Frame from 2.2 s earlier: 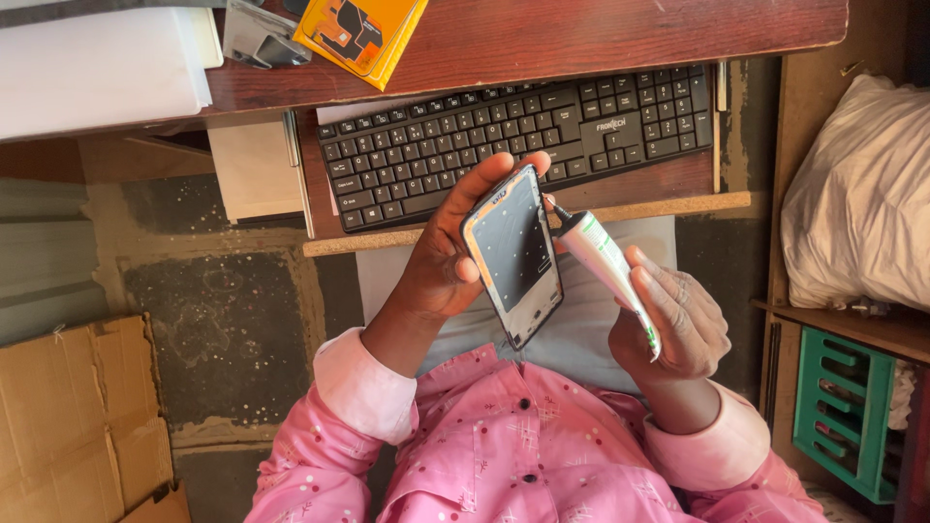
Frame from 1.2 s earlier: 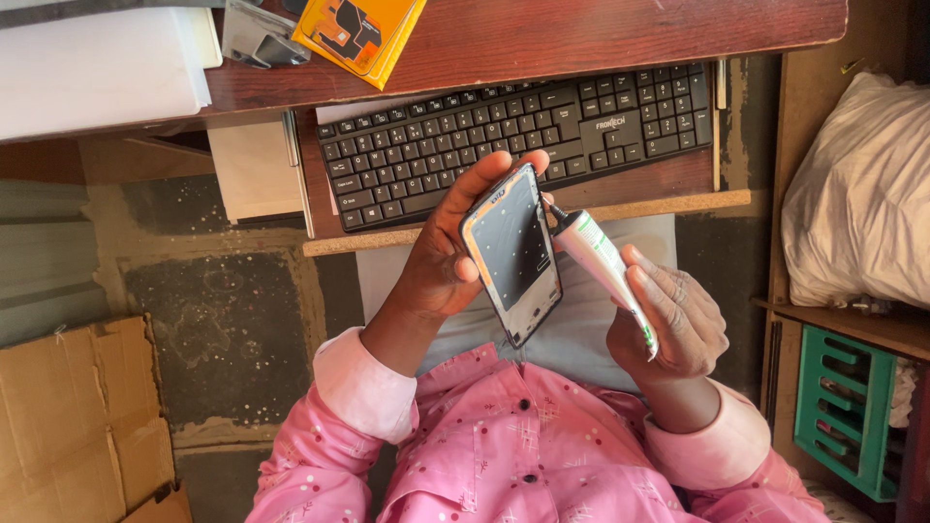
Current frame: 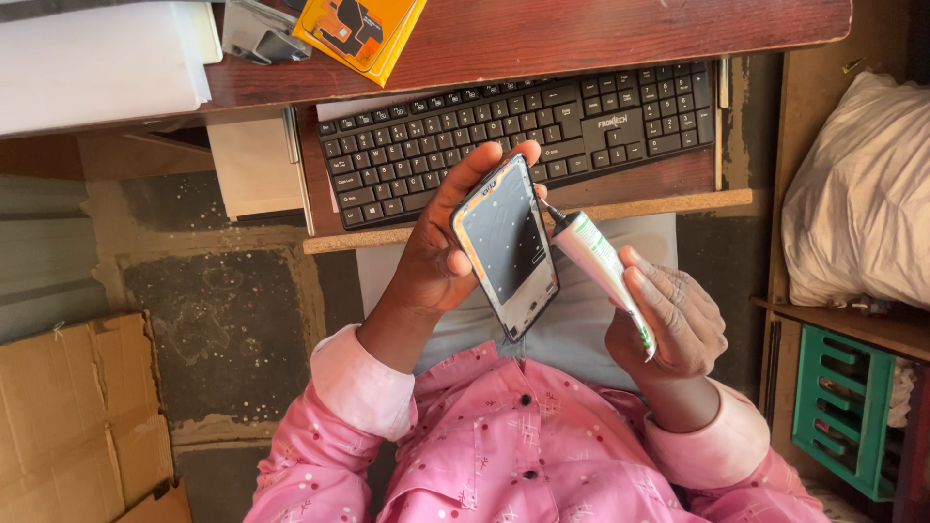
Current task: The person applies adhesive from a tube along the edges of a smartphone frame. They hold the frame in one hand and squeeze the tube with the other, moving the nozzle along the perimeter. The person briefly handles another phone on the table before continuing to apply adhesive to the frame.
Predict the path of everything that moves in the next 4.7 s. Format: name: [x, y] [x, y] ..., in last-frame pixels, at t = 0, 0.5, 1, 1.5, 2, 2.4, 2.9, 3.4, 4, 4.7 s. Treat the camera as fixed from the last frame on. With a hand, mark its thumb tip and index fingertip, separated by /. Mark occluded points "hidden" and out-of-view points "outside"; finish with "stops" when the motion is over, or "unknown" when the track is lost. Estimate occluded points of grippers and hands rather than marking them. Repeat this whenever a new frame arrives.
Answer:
bare smartphone frame: [506, 247] [506, 246] [502, 243] [501, 242] [499, 241] [497, 240] [496, 240] [493, 237] [488, 233] [483, 230]
left hand: [459, 264]/[497, 145] [458, 264]/[494, 143] [453, 261]/[489, 141] [453, 259]/[486, 142] [450, 260]/[485, 140] [451, 259]/[483, 139] [450, 259]/[482, 140] [444, 258]/[477, 136] [436, 252]/[468, 133] [429, 250]/[459, 136]

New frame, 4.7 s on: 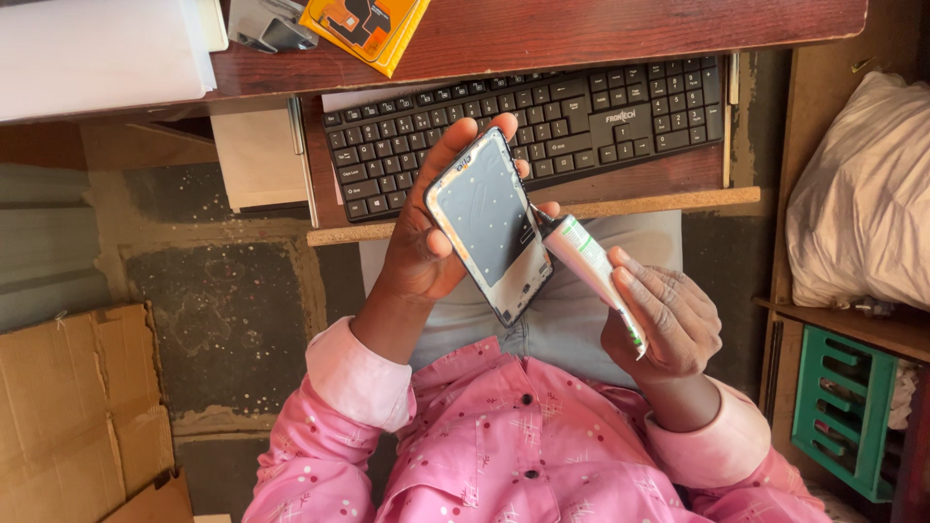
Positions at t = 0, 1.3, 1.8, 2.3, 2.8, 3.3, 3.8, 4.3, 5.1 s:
bare smartphone frame: [490, 225] [474, 213] [474, 213] [466, 207] [459, 204] [454, 201] [444, 198] stops
left hand: [436, 244]/[467, 131] [416, 233]/[443, 117] [416, 233]/[443, 117] [410, 229]/[438, 115] [403, 224]/[426, 111] [397, 224]/[418, 109] [383, 223]/[405, 104] [382, 222]/[404, 103] [376, 220]/[396, 101]
right hand: [626, 284]/[623, 262] [623, 283]/[616, 262] [620, 280]/[614, 264] [620, 282]/[611, 264] [617, 284]/[608, 263] [615, 282]/[607, 265] stops

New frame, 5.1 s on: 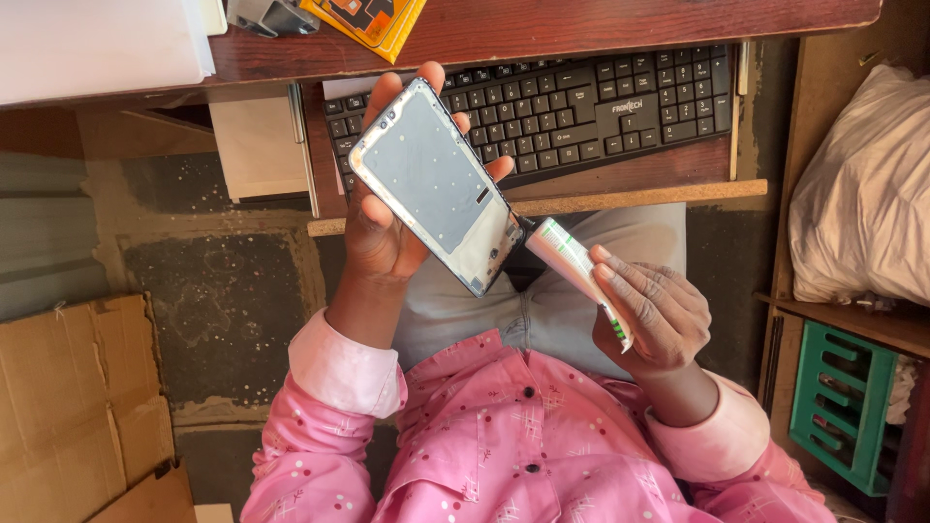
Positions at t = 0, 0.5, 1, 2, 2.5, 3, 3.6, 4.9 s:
bare smartphone frame: [436, 186] [430, 182] [425, 181] [418, 178] [419, 177] [414, 176] [417, 174] [400, 170]
left hand: [372, 212]/[392, 88] [365, 209]/[386, 84] [360, 209]/[381, 82] [350, 205]/[370, 80] [352, 205]/[371, 81] [346, 204]/[363, 79] [349, 203]/[366, 78] [331, 200]/[342, 75]

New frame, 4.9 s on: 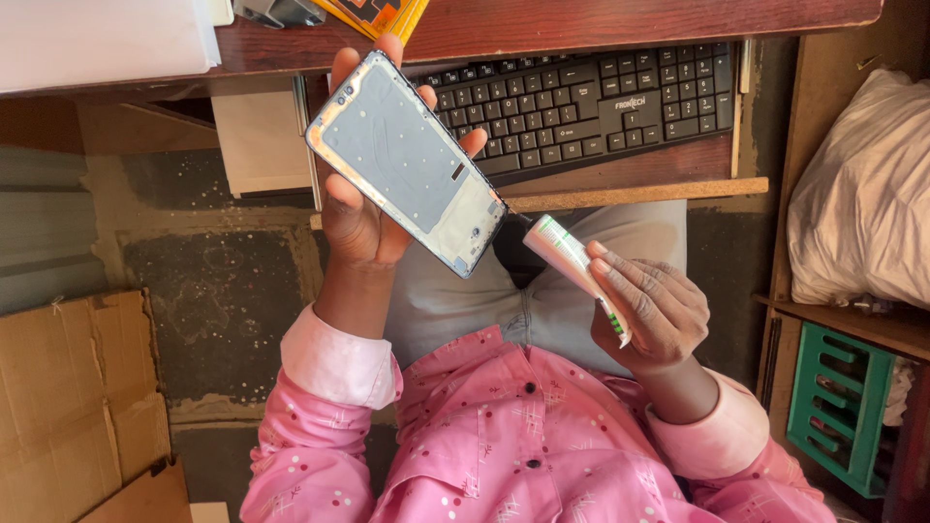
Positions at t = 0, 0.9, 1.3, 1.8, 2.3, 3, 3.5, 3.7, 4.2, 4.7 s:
bare smartphone frame: [407, 163] [403, 161] [418, 167] [482, 202] [510, 218] [533, 198] [577, 164] [615, 148] [633, 144] [646, 147]
white and green adhesive tube: [573, 263] [576, 264] [632, 218] [581, 284] [598, 285] [600, 257] [650, 229] [679, 220] [688, 218] [703, 223]
left hand: [337, 191]/[349, 66] [333, 191]/[344, 65] [349, 188]/[371, 72] [426, 206]/[459, 98] [451, 210]/[493, 109] [473, 162]/[533, 98] [543, 47]/[525, 8] outside outside outside
right hand: [607, 272]/[598, 255] [614, 273]/[608, 254] [651, 234]/[619, 212] [585, 285]/[562, 261] [601, 285]/[580, 262] [617, 261]/[588, 239] [657, 242]/[621, 209] [682, 232]/[650, 195] [693, 230]/[662, 192] [706, 233]/[680, 192]

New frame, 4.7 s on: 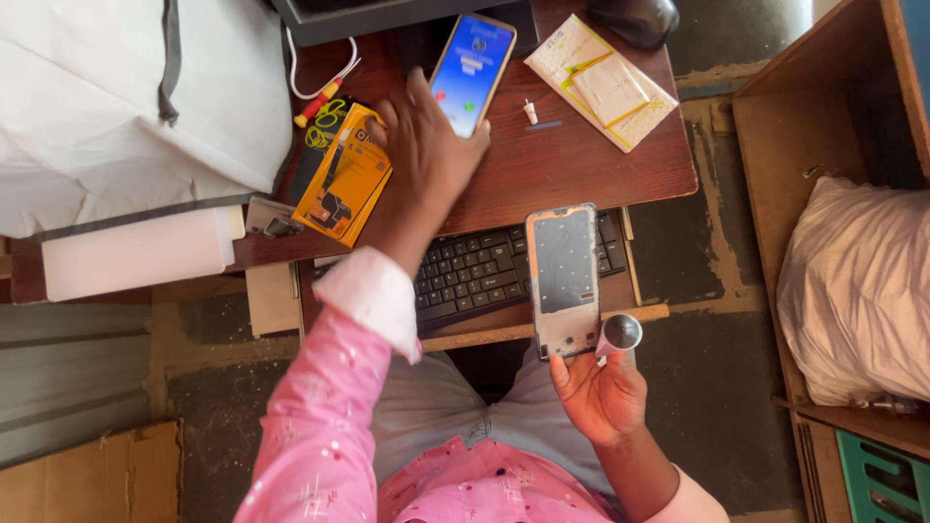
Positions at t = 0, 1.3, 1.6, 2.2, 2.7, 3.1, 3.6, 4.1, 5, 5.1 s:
bare smartphone frame: [564, 280] [580, 272] [585, 272] [588, 263] [589, 262] [589, 262] [595, 258] [603, 253] [590, 260] [588, 261]
white and green adhesive tube: [618, 337] [629, 330] [634, 327] [636, 315] [637, 315] [636, 314] [643, 311] [651, 307] [640, 310] [638, 312]
smartphone with lit blue screen: [469, 76] [461, 132] [466, 133] [413, 305] [400, 287] [370, 307] [236, 356] [149, 273] [153, 239] [155, 241]
left hand: [483, 125]/[415, 70] [492, 162]/[424, 97] [490, 152]/[418, 81] [435, 298]/[438, 267] [440, 297]/[422, 246] [369, 296]/[396, 265] [244, 344]/[256, 322] [128, 241]/[149, 237] [93, 255]/[110, 236] [94, 262]/[107, 243]
right hand: [620, 345]/[597, 313] [634, 343]/[613, 311] [638, 341]/[614, 307] [640, 328]/[621, 298] [641, 328]/[620, 297] [640, 327]/[620, 294] [647, 325]/[626, 299] [655, 321]/[636, 297] [645, 326]/[625, 300] [643, 326]/[622, 299]

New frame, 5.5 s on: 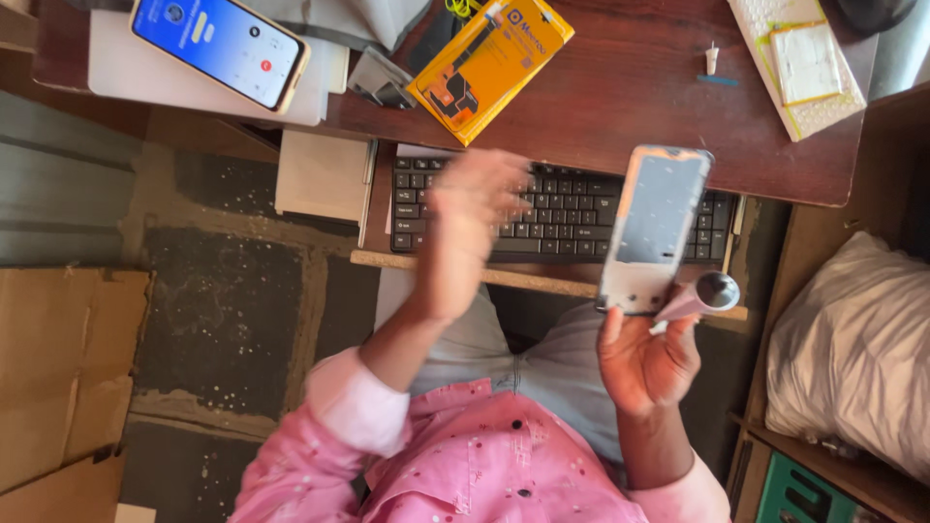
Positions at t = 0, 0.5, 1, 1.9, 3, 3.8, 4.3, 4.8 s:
bare smartphone frame: [654, 230] [569, 238] [494, 173] [441, 157] [463, 164] [454, 161] stops
white and green adhesive tube: [699, 298] [641, 304] [643, 318] [668, 272] [592, 279] [584, 300] stops
left hand: [424, 192]/[482, 155] [506, 283]/[596, 202] [456, 228]/[528, 158] [409, 226]/[484, 123] [430, 235]/[497, 133] [424, 238]/[491, 134] stops
right hand: [692, 316]/[681, 284] [632, 323]/[623, 290] [643, 337]/[631, 302] [682, 292]/[656, 271] [603, 300]/[618, 278] [596, 317]/[608, 300] [595, 309]/[606, 294] [594, 308]/[606, 293]

